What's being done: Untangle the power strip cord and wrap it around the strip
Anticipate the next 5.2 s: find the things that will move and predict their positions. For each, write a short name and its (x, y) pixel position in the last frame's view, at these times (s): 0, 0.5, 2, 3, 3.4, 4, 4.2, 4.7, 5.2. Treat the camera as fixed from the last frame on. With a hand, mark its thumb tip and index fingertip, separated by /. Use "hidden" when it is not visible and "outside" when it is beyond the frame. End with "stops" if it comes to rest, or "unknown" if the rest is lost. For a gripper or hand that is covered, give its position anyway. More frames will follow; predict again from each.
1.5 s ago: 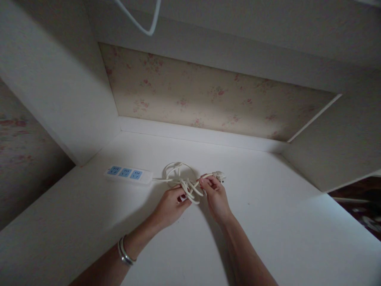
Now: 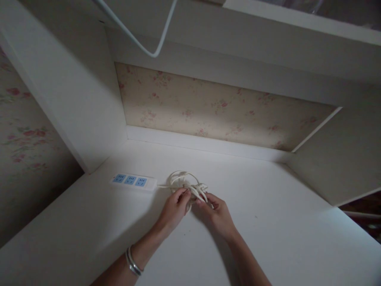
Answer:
left hand: (192, 191)/(193, 197) (189, 191)/(187, 196) (196, 220)/(205, 222) (199, 226)/(204, 223) (195, 214)/(201, 213) (198, 214)/(199, 212) (206, 221)/(203, 218) (202, 217)/(197, 197) (202, 214)/(200, 204)
right hand: (198, 200)/(193, 195) (200, 196)/(199, 196) (208, 188)/(207, 185) (209, 190)/(209, 185) (208, 190)/(208, 185) (207, 189)/(205, 189) (207, 190)/(205, 192) (204, 192)/(202, 192) (201, 196)/(201, 191)

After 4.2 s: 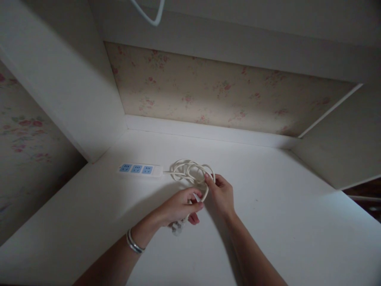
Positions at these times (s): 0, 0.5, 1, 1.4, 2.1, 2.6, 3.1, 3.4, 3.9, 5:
left hand: (206, 204)/(203, 202) (202, 201)/(197, 182) (202, 198)/(200, 189) (201, 197)/(200, 190) (195, 191)/(197, 192) (193, 193)/(195, 194) (195, 189)/(189, 181) (191, 180)/(187, 181) (187, 176)/(186, 183) (196, 188)/(190, 179)
right hand: (207, 175)/(205, 178) (204, 177)/(203, 178) (201, 181)/(201, 177) (199, 182)/(198, 178) (196, 184)/(194, 178) (202, 185)/(196, 176) stops

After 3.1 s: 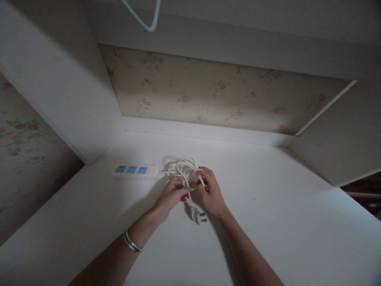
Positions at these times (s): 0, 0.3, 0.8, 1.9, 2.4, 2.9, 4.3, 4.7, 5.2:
left hand: (191, 189)/(186, 181) (187, 180)/(184, 181) (183, 176)/(183, 183) (193, 187)/(186, 179) (190, 184)/(189, 180) (188, 182)/(190, 183) (176, 172)/(177, 174) (177, 172)/(178, 175) (172, 172)/(174, 167)

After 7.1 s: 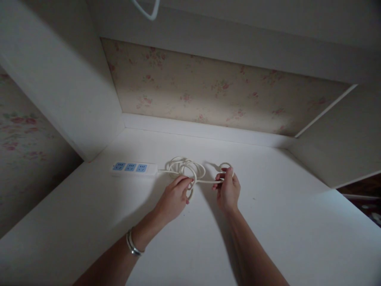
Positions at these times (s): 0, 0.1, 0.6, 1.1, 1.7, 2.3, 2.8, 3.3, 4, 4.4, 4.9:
white power strip with cord: (183, 169) (183, 170) (183, 171) (187, 172) (188, 174) stops
left hand: (189, 185)/(196, 182) (188, 183)/(194, 181) (190, 191)/(194, 185) (188, 195)/(195, 184) (182, 193)/(192, 197) (184, 201)/(187, 213) (181, 216)/(182, 228) (179, 226)/(184, 239) (186, 172)/(195, 189) (189, 188)/(193, 191) (180, 191)/(188, 190)
right hand: (231, 168)/(222, 170) (225, 167)/(219, 171) (208, 177)/(209, 180) (203, 177)/(200, 179) (210, 171)/(206, 176) (213, 170)/(208, 177) (212, 173)/(211, 171) (207, 173)/(205, 170) (205, 173)/(201, 172) (204, 175)/(200, 171) (208, 173)/(205, 172)

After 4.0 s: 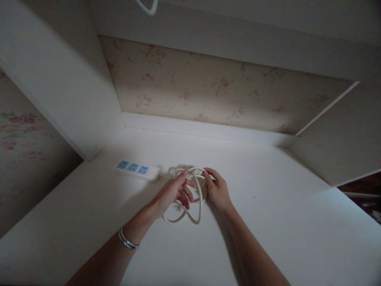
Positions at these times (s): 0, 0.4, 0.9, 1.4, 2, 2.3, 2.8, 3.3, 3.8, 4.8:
white power strip with cord: (190, 176) (188, 177) (188, 176) (187, 175) (189, 175) (190, 175) (187, 170) (188, 168) (181, 167) (181, 166)
left hand: (186, 171)/(196, 188) (190, 187)/(194, 190) (180, 190)/(188, 189) (171, 182)/(176, 177) (186, 173)/(189, 171) (179, 178)/(184, 167) (183, 185)/(187, 177) (173, 178)/(178, 174) (164, 175)/(170, 172) (185, 182)/(189, 174)
right hand: (205, 172)/(201, 171) (204, 174)/(200, 170) (208, 172)/(206, 171) (208, 176)/(209, 171) (205, 177)/(204, 189) (232, 168)/(225, 176) (249, 166)/(242, 171) (246, 171)/(250, 174) (203, 179)/(201, 176) (196, 181)/(195, 183)

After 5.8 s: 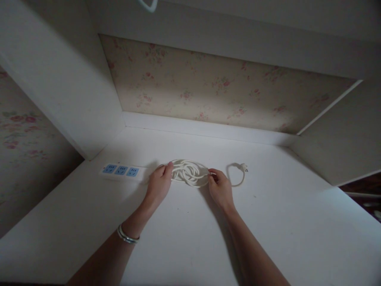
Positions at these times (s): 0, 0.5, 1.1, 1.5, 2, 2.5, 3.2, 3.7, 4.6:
left hand: (172, 164)/(172, 176) (172, 176)/(168, 186) (191, 184)/(191, 183) (189, 175)/(191, 178) (176, 164)/(178, 166) (170, 164)/(170, 160) (166, 159)/(165, 157) (161, 157)/(161, 156) (193, 188)/(198, 179)

